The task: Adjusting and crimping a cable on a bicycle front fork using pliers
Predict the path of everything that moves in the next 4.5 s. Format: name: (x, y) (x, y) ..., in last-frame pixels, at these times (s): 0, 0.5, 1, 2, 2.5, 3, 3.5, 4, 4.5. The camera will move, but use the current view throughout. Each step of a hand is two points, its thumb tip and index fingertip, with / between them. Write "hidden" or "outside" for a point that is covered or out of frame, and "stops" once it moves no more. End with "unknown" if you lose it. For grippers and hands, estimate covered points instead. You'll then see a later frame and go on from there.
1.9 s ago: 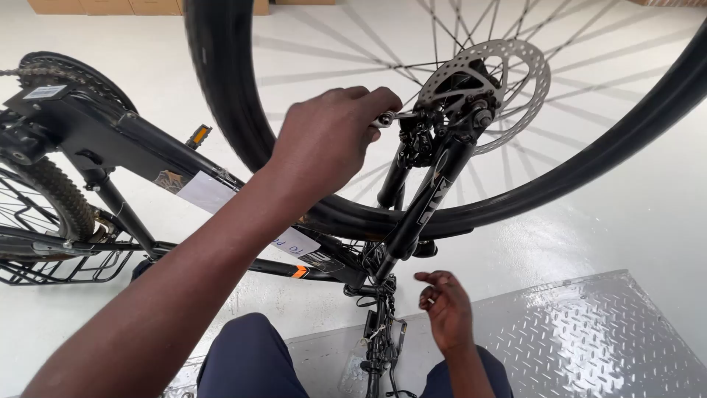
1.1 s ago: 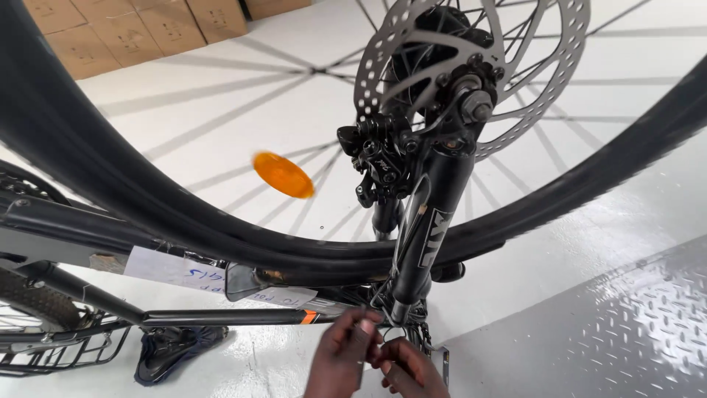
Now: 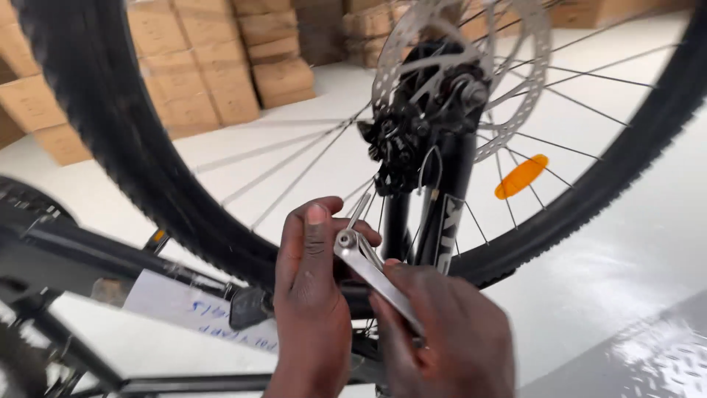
silver folding hex key multi-tool: (373, 271) (319, 245) (337, 256) (331, 254) (345, 263) (350, 253) (354, 213) (352, 217) (347, 211)
left hand: (322, 210)/(347, 212) (330, 190)/(325, 215) (345, 195)/(339, 224) (367, 195)/(369, 204) (368, 195)/(372, 197) (367, 197)/(369, 205) (370, 194)/(369, 204) (367, 199)/(371, 200) (380, 202)/(377, 208)
right hand: (379, 300)/(381, 275) (379, 331)/(355, 240) (536, 116)/(523, 86) (495, 162)/(513, 142) (490, 155)/(509, 135) (492, 156)/(512, 137) (492, 164)/(515, 143) (494, 167)/(513, 154) (497, 165)/(520, 149)

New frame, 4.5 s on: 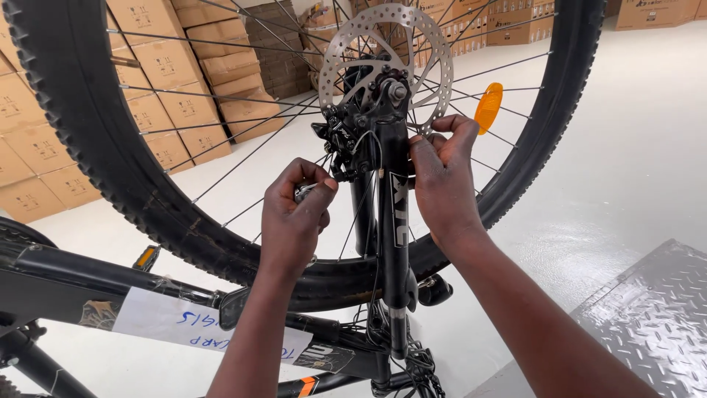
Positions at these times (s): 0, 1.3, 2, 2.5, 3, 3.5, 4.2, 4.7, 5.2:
silver folding hex key multi-tool: (304, 193) (319, 242) (301, 242) (324, 240) (324, 178) (307, 186) (307, 222) (310, 201) (310, 203)
left hand: (331, 183)/(329, 188) (331, 182)/(326, 184) (321, 177)/(325, 183) (324, 179)/(325, 180) (304, 175)/(312, 174) (314, 177)/(321, 169) (333, 187)/(334, 177) (334, 183)/(329, 180) (327, 183)/(326, 184)
right hand: (419, 140)/(435, 126) (411, 146)/(423, 125) (411, 151)/(422, 129) (412, 152)/(421, 129) (418, 152)/(423, 130) (417, 148)/(426, 133) (409, 139)/(417, 134) stops

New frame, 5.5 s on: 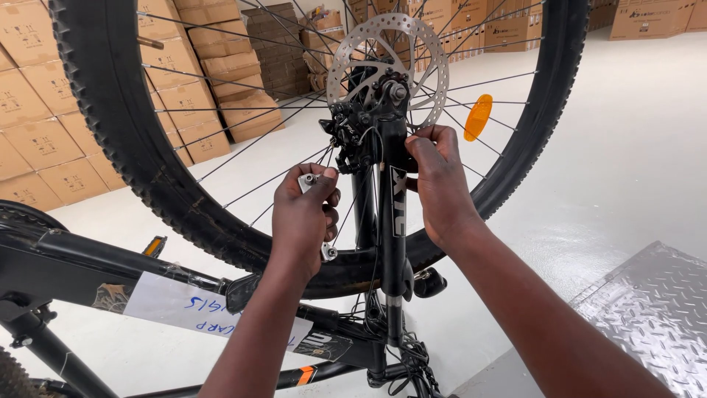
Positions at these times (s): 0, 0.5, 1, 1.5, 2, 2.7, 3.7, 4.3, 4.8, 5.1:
silver folding hex key multi-tool: (319, 216) (329, 218) (323, 220) (325, 206) (318, 185) (316, 187) (322, 211) (316, 237) stops
left hand: (330, 170)/(328, 176) (330, 172)/(331, 173) (328, 181)/(327, 177) (326, 191)/(325, 181) (326, 188)/(322, 177) (328, 188)/(323, 177) (335, 177)/(335, 176) stops
right hand: (406, 138)/(412, 134) (407, 138)/(413, 135) (406, 140)/(406, 135) (409, 142)/(404, 138) (408, 143)/(408, 140) (408, 137)/(412, 139) (406, 131)/(402, 140) (403, 131)/(399, 139) stops

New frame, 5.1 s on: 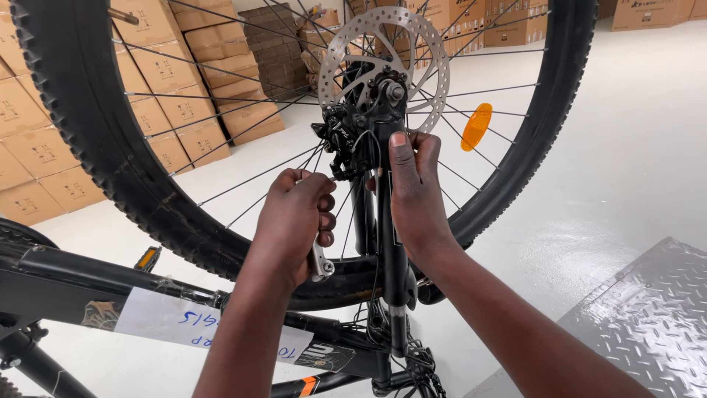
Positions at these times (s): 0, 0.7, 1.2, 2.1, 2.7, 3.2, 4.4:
silver folding hex key multi-tool: (319, 252) (326, 234) (326, 220) (301, 194) (261, 182) (258, 182) (288, 123)
left hand: (330, 187)/(323, 183) (330, 188)/(315, 179) (335, 198)/(318, 183) (313, 128)/(305, 127) (311, 123)/(303, 119) (304, 127)/(295, 123) (279, 116)/(289, 129)
right hand: (401, 133)/(399, 141) (401, 132)/(397, 142) (401, 130)/(399, 139) (405, 142)/(398, 152) (401, 144)/(397, 156) (398, 150)/(395, 159) (396, 145)/(396, 151)

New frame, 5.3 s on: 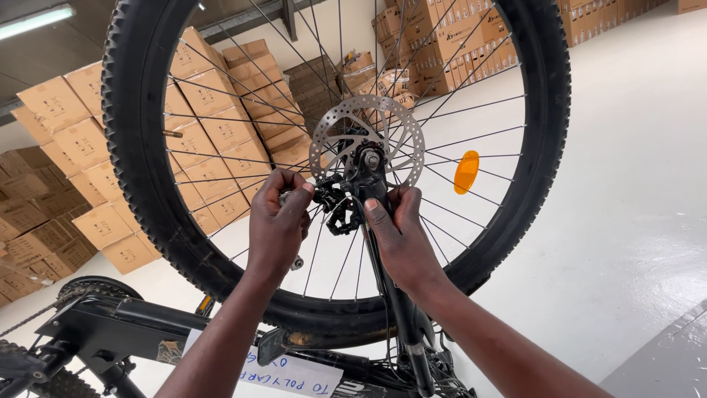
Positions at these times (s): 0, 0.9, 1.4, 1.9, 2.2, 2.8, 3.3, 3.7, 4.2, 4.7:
silver folding hex key multi-tool: (292, 230) (293, 241) (290, 239) (297, 240) (298, 225) (301, 248) (293, 201) (293, 200) (305, 231) (243, 217)
left hand: (307, 187)/(307, 191) (311, 182)/(307, 181) (314, 184)/(308, 182) (315, 184)/(310, 182) (317, 178)/(309, 179) (315, 176)/(313, 185) (310, 178)/(300, 191) (307, 177)/(296, 188) (306, 180)/(304, 192) (255, 209)/(244, 200)
right hand: (378, 199)/(385, 201) (378, 196)/(389, 197) (377, 194)/(386, 196) (377, 192)/(387, 194) (377, 191)/(387, 192) (372, 191)/(384, 192) (361, 194)/(374, 192) (359, 193)/(376, 190) (354, 198)/(369, 196) (364, 197)/(380, 192)

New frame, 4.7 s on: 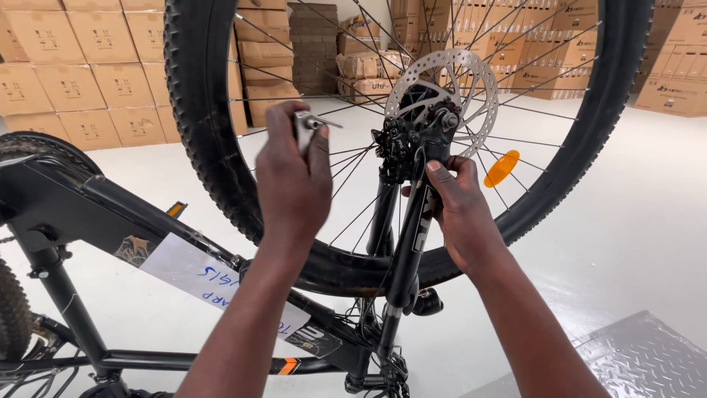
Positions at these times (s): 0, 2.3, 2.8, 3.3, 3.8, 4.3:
thin steel brake cable: (420, 150) (420, 150) (420, 150) (413, 178) (418, 169) (378, 165)
right hand: (430, 160)/(435, 161) (526, 130)/(523, 140) (440, 155)/(445, 138) (400, 169)/(397, 158) (413, 165)/(387, 155) (358, 173)/(360, 199)

